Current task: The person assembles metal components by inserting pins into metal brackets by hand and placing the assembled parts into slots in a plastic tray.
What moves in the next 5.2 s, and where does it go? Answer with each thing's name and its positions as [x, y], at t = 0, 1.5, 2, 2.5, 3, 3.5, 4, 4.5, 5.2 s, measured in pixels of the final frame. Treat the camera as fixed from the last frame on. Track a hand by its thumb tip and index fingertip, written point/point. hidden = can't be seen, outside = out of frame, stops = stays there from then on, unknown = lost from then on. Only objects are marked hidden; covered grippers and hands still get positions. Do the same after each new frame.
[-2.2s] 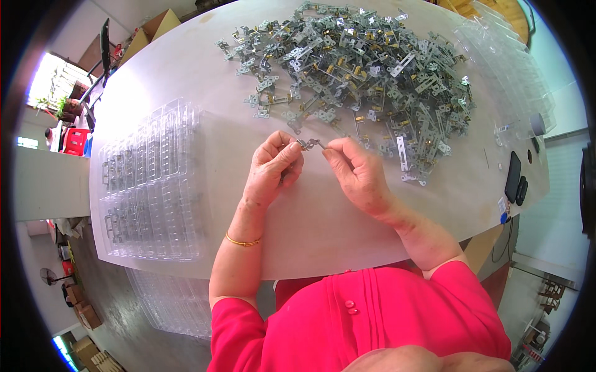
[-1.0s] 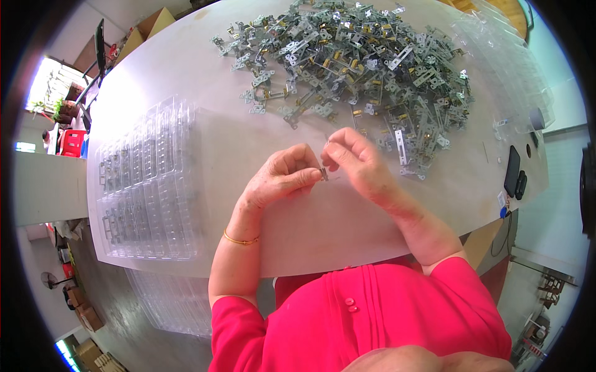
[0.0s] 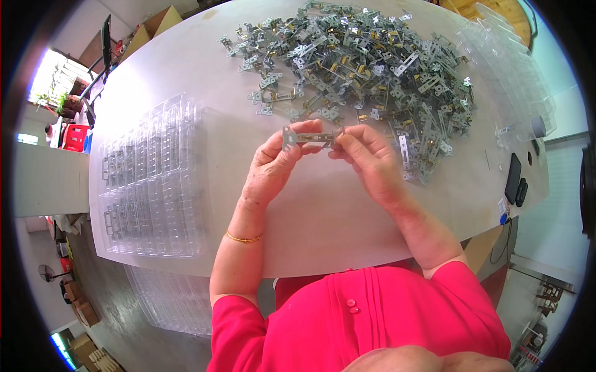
thin metal pin: [340, 133] [328, 146] [327, 142] [325, 146] [322, 150] [332, 136] [337, 130] [328, 142] [322, 156]
metal bracket: [309, 139] [323, 163] [301, 159] [302, 164] [327, 163] [321, 157] [330, 152] [321, 140] [318, 151]
left hand: [292, 143]/[306, 124] [329, 164]/[325, 168] [300, 139]/[306, 153] [304, 145]/[309, 157] [327, 166]/[325, 167] [330, 167]/[322, 165] [322, 167]/[329, 147] [322, 160]/[318, 129] [322, 163]/[318, 135]
right hand: [348, 137]/[340, 135] [333, 155]/[334, 150] [335, 151]/[336, 150] [333, 151]/[336, 151] [344, 152]/[328, 150] [341, 144]/[338, 138] [345, 138]/[342, 136] [340, 152]/[342, 151] [333, 162]/[335, 158]

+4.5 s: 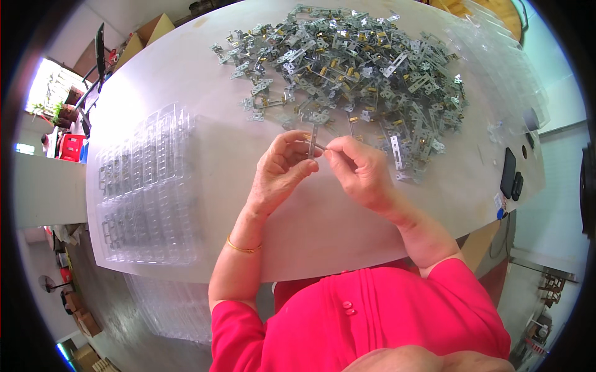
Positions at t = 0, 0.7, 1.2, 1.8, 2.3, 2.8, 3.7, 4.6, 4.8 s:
thin metal pin: [319, 146] [313, 160] [330, 133] [329, 130] [305, 175] [301, 179] [304, 176] stops
metal bracket: [312, 144] [309, 155] [323, 164] [318, 155] [291, 125] [123, 204] [129, 156] [126, 170] [126, 170]
left hand: [313, 164]/[308, 133] [314, 167]/[309, 139] [320, 182]/[327, 161] [317, 164]/[310, 156] [285, 143]/[273, 135] [110, 198]/[111, 195] [127, 160]/[126, 165] [124, 204]/[120, 208] [135, 222]/[131, 226]
right hand: [331, 155]/[333, 154] [325, 165]/[327, 161] [340, 139]/[336, 137] [337, 139]/[335, 136] [315, 177]/[315, 173] [311, 180]/[310, 177] [313, 176]/[313, 174] stops

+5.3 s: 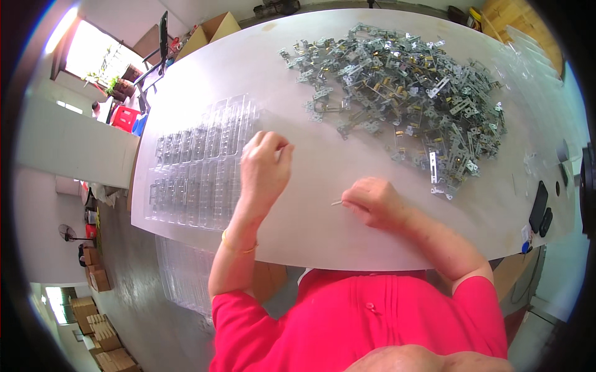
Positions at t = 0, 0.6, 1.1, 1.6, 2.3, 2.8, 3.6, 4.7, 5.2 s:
thin metal pin: [337, 203] [335, 210] [336, 210] [337, 210] [359, 175] [367, 162] [357, 150] [355, 155] [364, 153]
metal bracket: [331, 110] [331, 110] [331, 110] [332, 118] [339, 162] [340, 161] [346, 149] [348, 158] [351, 172]
left hand: [289, 147]/[284, 146] [314, 126]/[315, 120] [302, 125]/[301, 111] [306, 122]/[314, 111] [313, 170]/[317, 174] [333, 164]/[324, 149] [338, 147]/[347, 150] [350, 159]/[350, 156] [359, 171]/[354, 169]
right hand: [350, 204]/[350, 200] [346, 212]/[350, 210] [347, 212]/[349, 209] [347, 211]/[349, 209] [363, 186]/[364, 182] [372, 171]/[371, 171] [362, 158]/[358, 161] [361, 163]/[362, 156] [367, 160]/[367, 159]

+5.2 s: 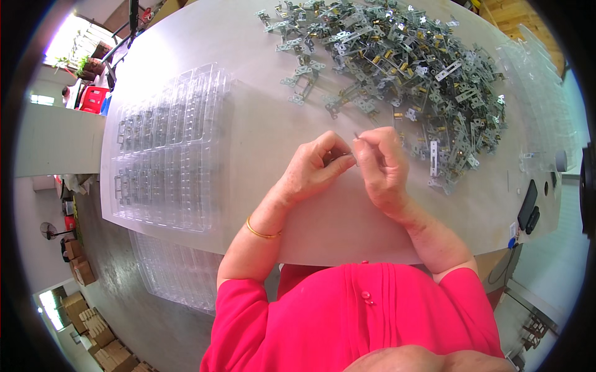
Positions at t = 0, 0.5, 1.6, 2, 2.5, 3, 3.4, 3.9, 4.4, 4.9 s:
thin metal pin: [357, 136] [350, 135] [344, 139] [359, 135] [350, 144] [346, 145] [343, 146] [338, 150] [340, 149] [359, 138]
metal bracket: [341, 157] [321, 140] [346, 155] [341, 163] [325, 151] [329, 134] [319, 139] [328, 141] [337, 144] [351, 159]
left hand: [348, 154]/[342, 151] [317, 123]/[321, 131] [339, 148]/[337, 148] [345, 160]/[341, 161] [321, 127]/[335, 141] [317, 131]/[331, 113] [321, 130]/[333, 135] [325, 139]/[329, 135] [327, 145]/[327, 135] [341, 151]/[340, 150]
right hand: [360, 144]/[360, 143] [354, 145]/[356, 147] [355, 140]/[348, 148] [358, 147]/[358, 150] [354, 153]/[356, 151] [361, 138]/[356, 138] [346, 158]/[349, 157] [343, 161]/[348, 159] [346, 154]/[353, 144] [360, 146]/[363, 142]

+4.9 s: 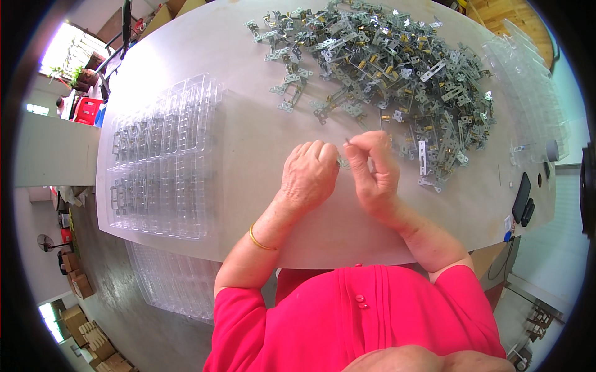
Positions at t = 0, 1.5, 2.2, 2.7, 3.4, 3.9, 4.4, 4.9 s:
thin metal pin: [347, 141] [333, 144] [338, 137] [362, 125] [337, 138] [336, 138] [358, 126] [353, 134]
metal bracket: [341, 163] [336, 159] [332, 151] [342, 144] [330, 133] [327, 140] [338, 137] [334, 153]
left hand: [331, 156]/[330, 154] [327, 160]/[327, 155] [326, 155]/[325, 147] [323, 154]/[331, 150] [331, 154]/[325, 131] [330, 155]/[325, 132] [320, 150]/[325, 146] [334, 158]/[328, 144]
right hand: [348, 149]/[352, 145] [341, 154]/[337, 151] [343, 147]/[343, 143] [364, 132]/[362, 129] [347, 148]/[349, 143] [346, 150]/[348, 147] [364, 134]/[362, 129] [360, 134]/[357, 130]

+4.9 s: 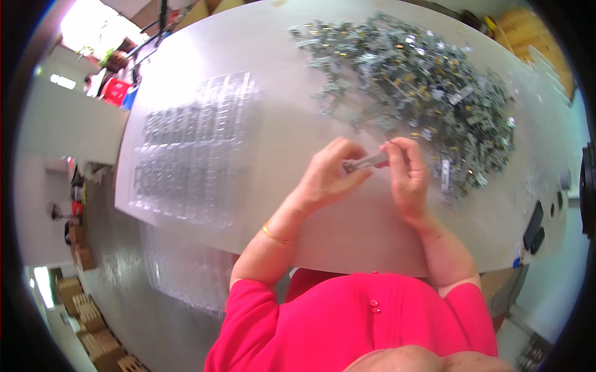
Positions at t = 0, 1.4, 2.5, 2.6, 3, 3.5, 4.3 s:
thin metal pin: [384, 147] [353, 165] [349, 168] [345, 169] [346, 168] [379, 142] [387, 135]
metal bracket: [366, 162] [184, 174] [170, 180] stops
metal bracket: [331, 98] [331, 98] [331, 98] [331, 98] [331, 95] [349, 128] [378, 148]
left hand: [363, 168]/[358, 154] [183, 181]/[179, 183] [311, 132]/[307, 128] [324, 128]/[321, 115] [323, 115]/[327, 105] [317, 138]/[323, 135] [371, 147]/[373, 132]
right hand: [390, 148]/[387, 144] [361, 168]/[362, 166] [358, 173]/[360, 169] [356, 174]/[358, 170] [355, 173]/[357, 169] [377, 153]/[379, 147] [393, 146]/[391, 144]

